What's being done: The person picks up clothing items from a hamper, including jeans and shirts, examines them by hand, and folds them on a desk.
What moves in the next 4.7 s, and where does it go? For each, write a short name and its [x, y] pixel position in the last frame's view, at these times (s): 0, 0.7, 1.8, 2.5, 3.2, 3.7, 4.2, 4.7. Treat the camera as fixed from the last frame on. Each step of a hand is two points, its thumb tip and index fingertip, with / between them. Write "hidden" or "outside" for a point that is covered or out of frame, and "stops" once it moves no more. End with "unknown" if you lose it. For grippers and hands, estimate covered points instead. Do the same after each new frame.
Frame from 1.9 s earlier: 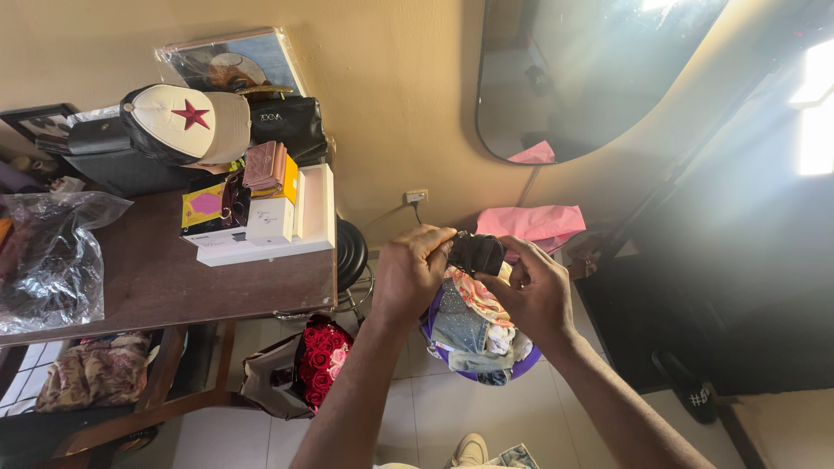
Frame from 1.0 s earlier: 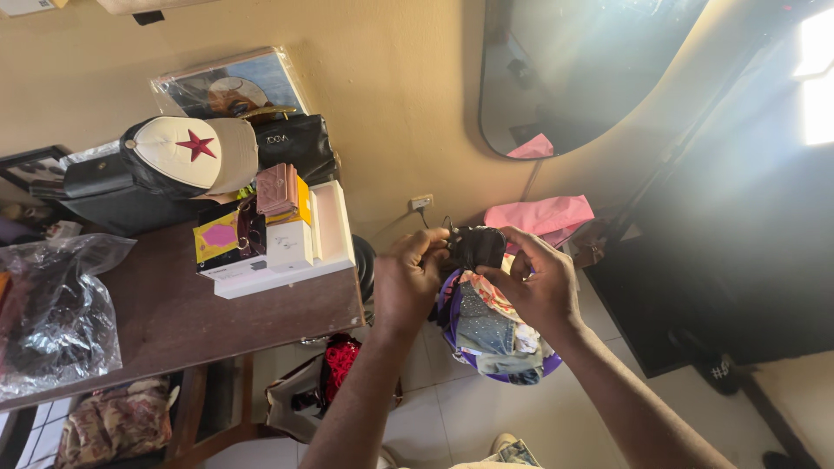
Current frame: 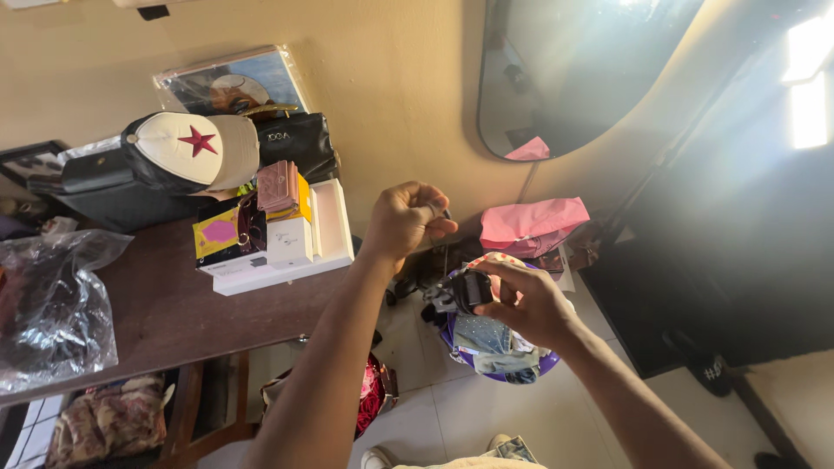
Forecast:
black power adapter with cord: [467, 289] [518, 265] [462, 262] [463, 256] [495, 264] [483, 267] [430, 262] [406, 255]
left hand: [440, 200]/[442, 203] [476, 287]/[465, 247] [433, 254]/[431, 247] [434, 253]/[439, 239] [476, 275]/[483, 260] [481, 284]/[483, 280] [444, 296]/[432, 283] [382, 282]/[390, 274]
right hand: [477, 312]/[471, 259] [542, 285]/[533, 254] [475, 284]/[476, 252] [483, 265]/[480, 262] [523, 280]/[515, 253] [509, 279]/[500, 258] [452, 271]/[454, 260] [425, 268]/[427, 261]

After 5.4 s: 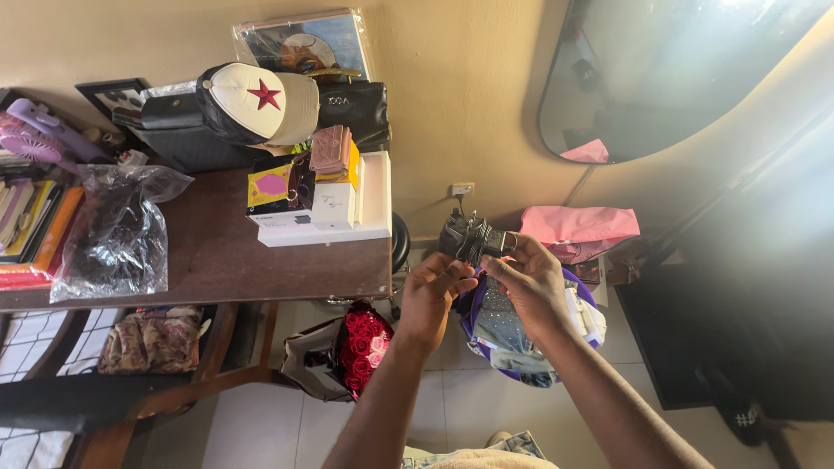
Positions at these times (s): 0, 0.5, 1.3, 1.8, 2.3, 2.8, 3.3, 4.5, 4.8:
black power adapter with cord: [470, 240] [518, 254] [536, 248] [487, 228] [450, 221] [485, 247] [517, 283] [435, 244] [398, 236]
left hand: [458, 264]/[465, 258] [493, 268]/[494, 265] [511, 264]/[505, 263] [471, 248]/[483, 240] [436, 237]/[449, 234] [485, 265]/[491, 272] [513, 301]/[525, 307] [402, 238]/[422, 251] [380, 241]/[394, 251]
right hand: [487, 260]/[496, 239] [533, 271]/[528, 257] [544, 265]/[550, 243] [500, 249]/[508, 232] [466, 242]/[479, 224] [505, 266]/[511, 244] [532, 299]/[537, 273] [442, 264]/[442, 222] [412, 253]/[412, 221]

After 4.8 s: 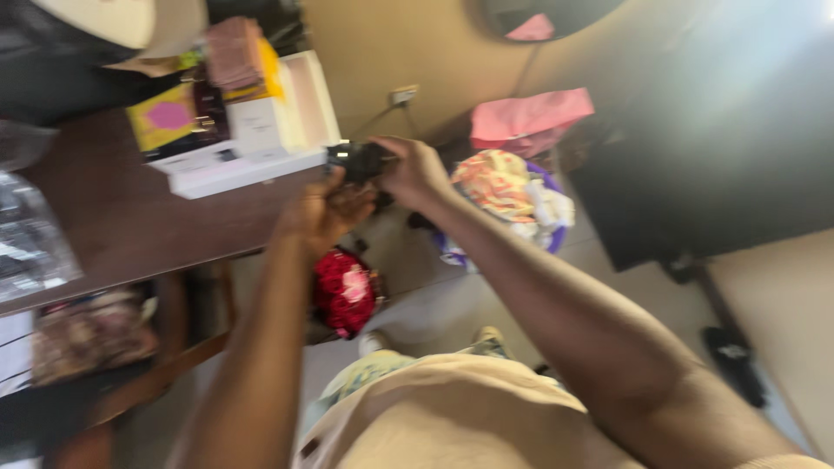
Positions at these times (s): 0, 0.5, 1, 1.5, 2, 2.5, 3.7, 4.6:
black power adapter with cord: [358, 160] [295, 191] [279, 184] [283, 194] stops
white surge protector socket: [540, 203] [540, 203] [540, 203] [540, 203] [540, 203] [532, 201] [472, 144] [214, 214]
left hand: [335, 170]/[353, 179] [292, 201]/[301, 205] [288, 207]/[295, 198] [355, 206]/[359, 211] [504, 163]/[503, 160] [537, 189]/[528, 171] [439, 126]/[437, 129] [170, 204]/[167, 209]
right hand: [378, 180]/[371, 139] [315, 208]/[331, 173] [300, 212]/[298, 180] [402, 220]/[410, 204] [552, 221]/[558, 210] [548, 231]/[550, 230] [511, 146]/[502, 146] [245, 232]/[245, 219]

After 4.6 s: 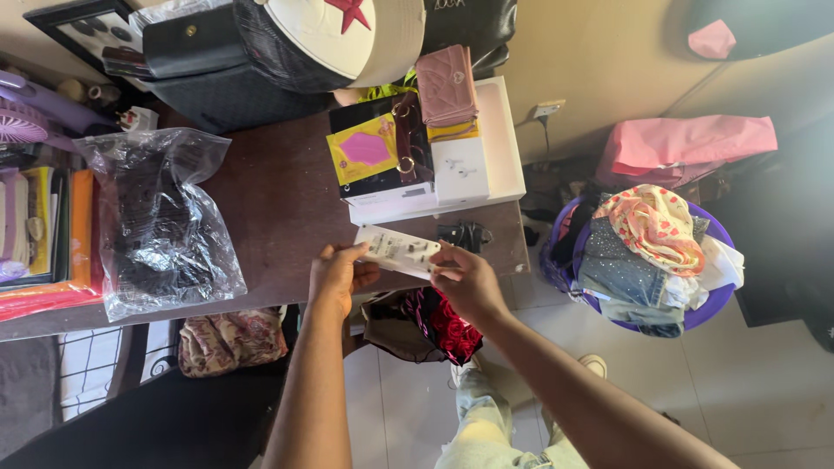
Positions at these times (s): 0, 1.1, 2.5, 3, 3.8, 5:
cream cloth with red spots: [653, 227] [653, 227] [653, 227] [653, 227] [653, 227] [666, 275]
small crumpled white cloth: [679, 292] [679, 292] [679, 292] [674, 274] [739, 286] [707, 286]
left hand: [364, 243]/[357, 246] [394, 266]/[394, 265] [672, 271]/[643, 241] [673, 273]/[661, 249] [692, 259]/[698, 219] [695, 268]/[676, 246]
right hand: [435, 277]/[432, 261] [444, 256]/[440, 236] [761, 304]/[757, 307] [668, 280]/[685, 269] [749, 303]/[777, 302] [701, 290]/[698, 279]

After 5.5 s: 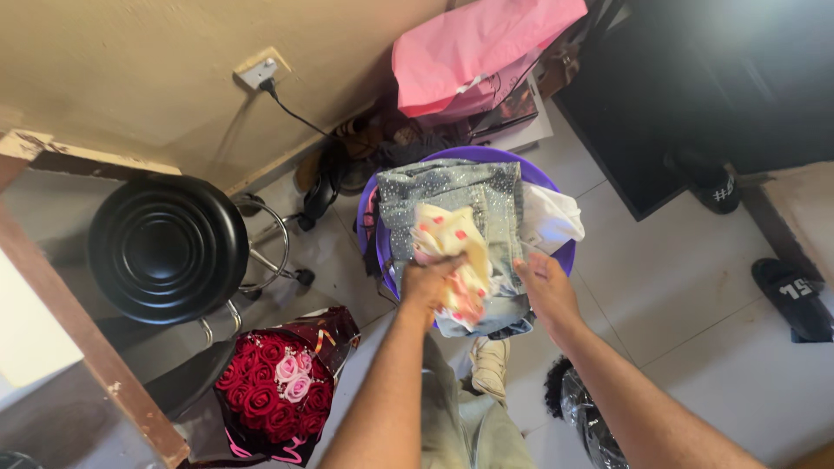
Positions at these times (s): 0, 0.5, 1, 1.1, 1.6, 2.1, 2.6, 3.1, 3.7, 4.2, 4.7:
cream cloth with red spots: [451, 258] [421, 263] [441, 270] [434, 261] [397, 246] [404, 244] [424, 244] [406, 260] [366, 230] hidden hidden
folded blue jeans with rhinestones: [469, 228] [468, 244] [472, 232] [468, 230] [449, 246] [445, 280] [469, 269] [444, 249] [427, 288] [435, 291] [354, 389]
folded white shirt: [551, 218] [551, 218] [551, 218] [551, 218] [551, 218] [509, 240] [541, 244] [531, 253] [463, 199] [422, 190] [185, 48]
left hand: [463, 260]/[457, 250] [425, 260]/[424, 261] [452, 277]/[446, 265] [443, 271]/[419, 260] [491, 267]/[425, 247] [460, 276]/[420, 248] [474, 284]/[435, 241] [479, 303]/[439, 277] [424, 265]/[403, 250] [397, 267]/[374, 261] outside/[173, 465]
right hand: [519, 264]/[529, 260] [484, 257]/[506, 252] [480, 268]/[505, 256] [488, 263]/[495, 256] [499, 278]/[484, 273] [500, 278]/[519, 254] [538, 266]/[517, 289] [524, 295]/[502, 306] [553, 284]/[555, 274] [539, 227]/[536, 237] [629, 191]/[535, 187]

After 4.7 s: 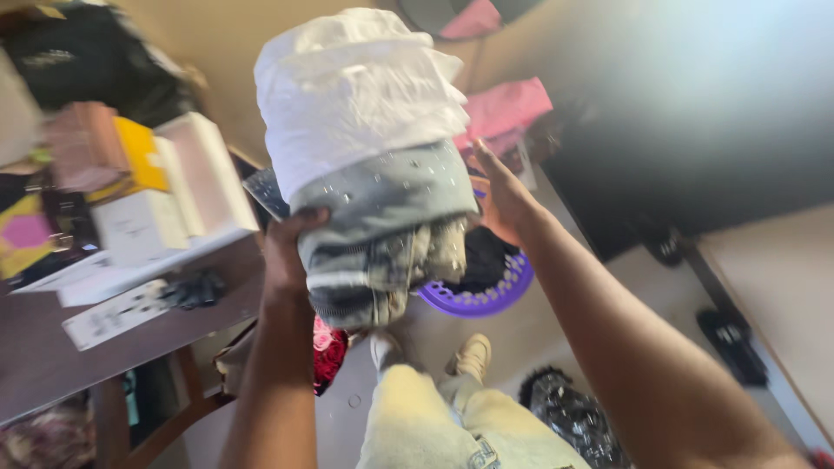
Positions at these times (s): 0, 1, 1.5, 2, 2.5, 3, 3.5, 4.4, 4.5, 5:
folded blue jeans with rhinestones: [384, 228] outside outside outside outside stops
folded white shirt: [358, 98] outside outside outside outside stops
brown leather strap with gold rings: [63, 215] [63, 215] [63, 215] [64, 268] [64, 243] [60, 212] [69, 244] [68, 207] [52, 205] [47, 218]
yellow and pink packet: [23, 234] [23, 234] [23, 234] [23, 234] [23, 234] [23, 234] [23, 234] [29, 248] [24, 240] outside
left hand: [314, 219]/[332, 212] outside outside outside outside outside [3, 278]/outside outside outside outside
right hand: [480, 146]/[470, 162] outside/[2, 344] outside/[7, 320] [50, 286]/[87, 289] [65, 265]/[81, 271] [77, 220]/[88, 221] [66, 252]/[87, 238] [56, 243]/[75, 263] [41, 254]/[65, 277] [20, 270]/[53, 257]

